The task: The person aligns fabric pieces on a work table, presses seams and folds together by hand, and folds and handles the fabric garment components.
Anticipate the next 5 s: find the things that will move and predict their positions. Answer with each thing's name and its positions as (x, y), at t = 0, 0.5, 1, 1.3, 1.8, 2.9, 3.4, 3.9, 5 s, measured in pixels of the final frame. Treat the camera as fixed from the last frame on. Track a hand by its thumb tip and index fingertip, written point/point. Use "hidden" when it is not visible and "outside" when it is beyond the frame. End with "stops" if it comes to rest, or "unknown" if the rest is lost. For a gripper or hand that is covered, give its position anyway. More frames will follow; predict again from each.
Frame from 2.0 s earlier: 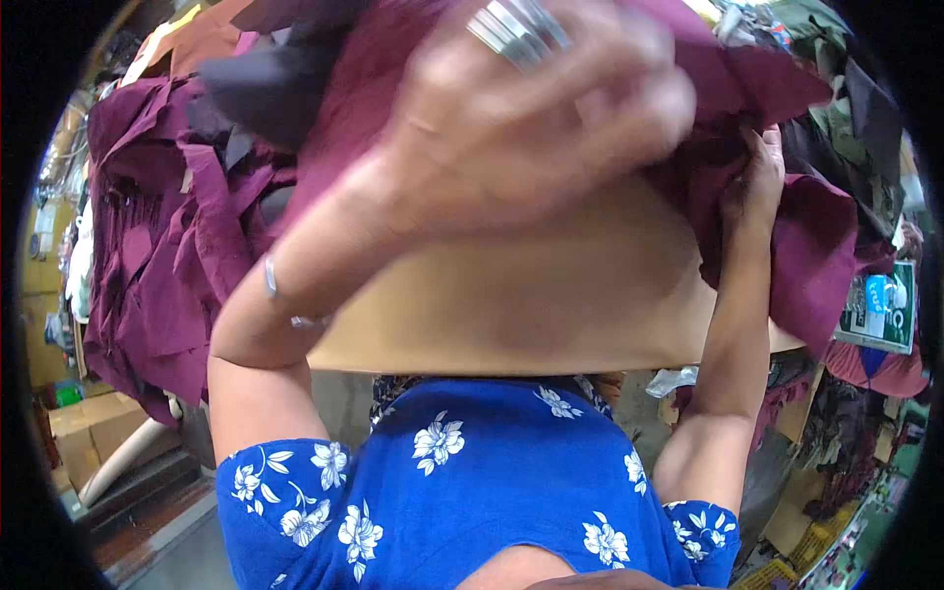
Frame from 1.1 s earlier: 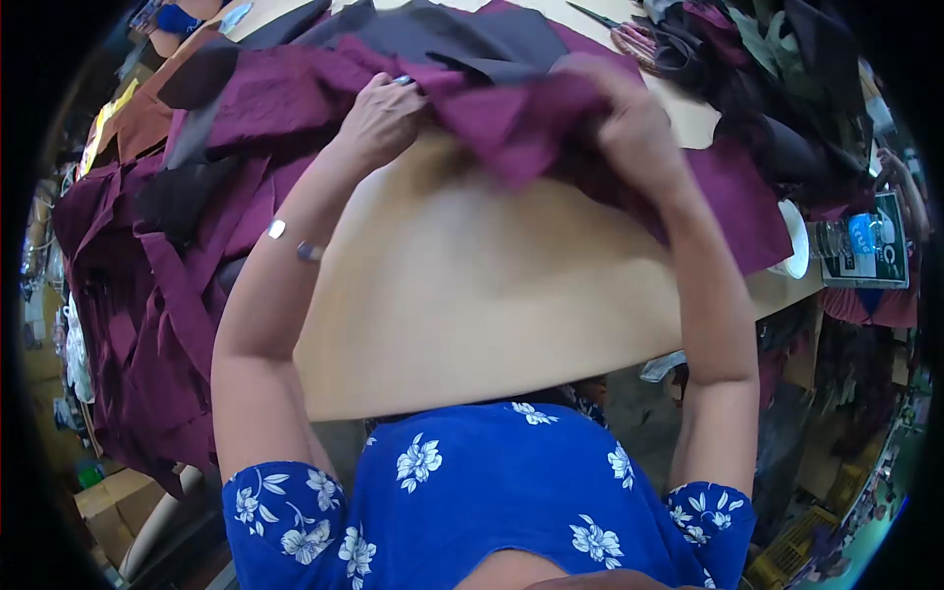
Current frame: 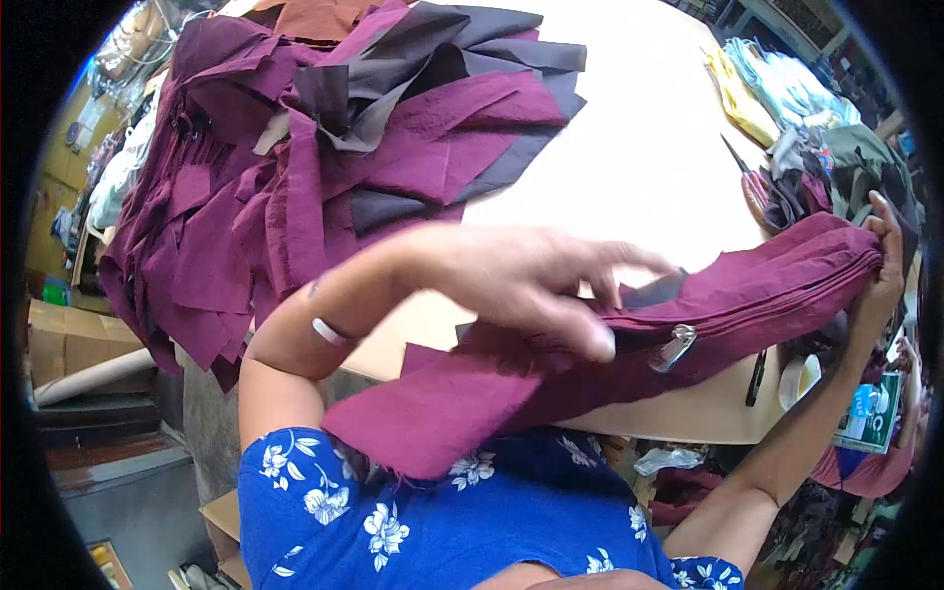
maroon zippered garment piece with gray lining: (627, 354) (614, 340) (600, 341) (598, 340) (577, 272) (464, 134) (427, 155) (476, 93) (483, 59)
stack of maroon and gray garment pieces: (428, 125) (426, 135) (421, 118) (444, 118) (453, 115) hidden hidden (420, 248) (365, 170)
left hand: (580, 349)/(654, 276) (328, 78)/(298, 71) (465, 132)/(485, 120) (449, 157)/(443, 132) (503, 67)/(507, 67) (424, 77)/(428, 39) (370, 100)/(365, 74) (416, 106)/(415, 77) (384, 165)/(418, 125)
right hand: (860, 239)/(872, 197) (815, 252)/(820, 209) (800, 244)/(801, 202) (800, 225)/(800, 184) (706, 63)/(659, 9) (541, 129)/(556, 97) (517, 137)/(549, 102) (544, 193)/(566, 145) (829, 174)/(828, 169)

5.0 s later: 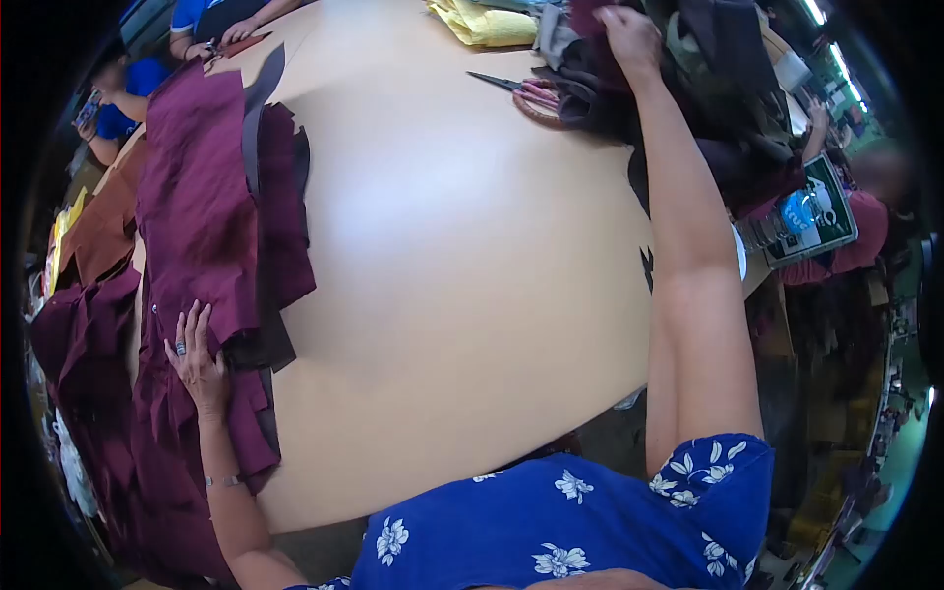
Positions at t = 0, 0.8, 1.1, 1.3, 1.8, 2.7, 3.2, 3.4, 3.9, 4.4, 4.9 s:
maroon garment piece with gray lining and strap: (612, 37) (405, 226) (377, 248) (385, 281) (384, 292) (365, 336) (334, 360) (299, 337) (280, 346) (307, 287) (344, 298)
small white cup: (739, 251) (739, 251) (739, 251) (739, 251) (739, 251) (739, 251) (739, 251) (739, 251) (739, 251) (739, 251) (706, 247)
left hand: (211, 350)/(205, 304) (264, 366)/(256, 352) (185, 401)/(175, 396) (144, 438)/(123, 415) (296, 335)/(277, 297) (135, 347)/(131, 339) (480, 401)/(489, 360) (474, 318)/(462, 278) (418, 332)/(430, 314) (369, 331)/(404, 290) (422, 357)/(443, 324)
right hand: (611, 23)/(607, 18) (464, 249)/(460, 186) (480, 250)/(482, 199) (497, 227)/(505, 183) (492, 227)/(491, 220) (577, 316)/(557, 278) (519, 388)/(506, 347) (540, 377)/(528, 336) (626, 314)/(578, 273) (544, 200)/(506, 179) (703, 283)/(715, 247)

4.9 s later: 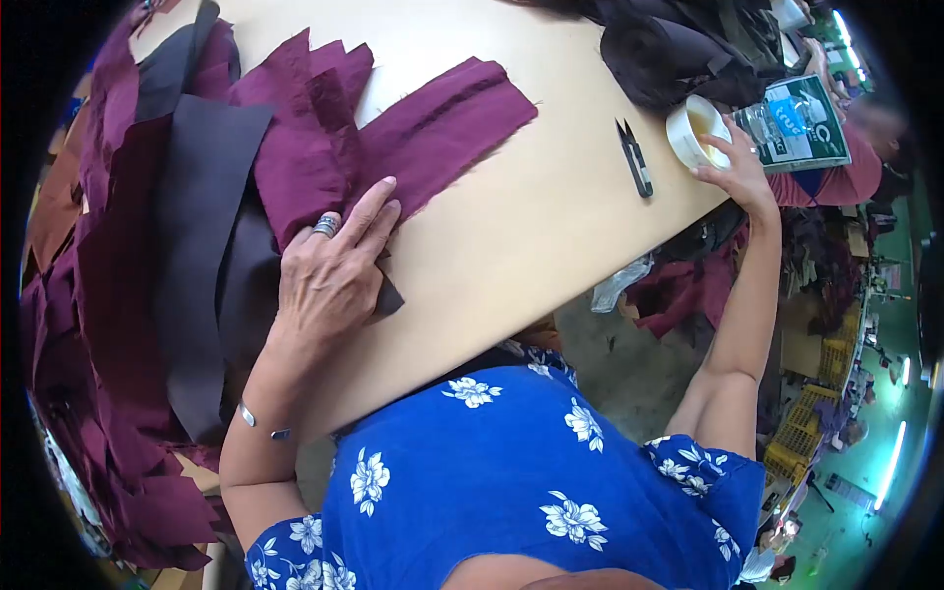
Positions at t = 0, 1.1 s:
left hand: (364, 252)/(387, 207) (379, 237)/(394, 208)
right hand: (695, 173)/(706, 138) (691, 145)/(694, 123)

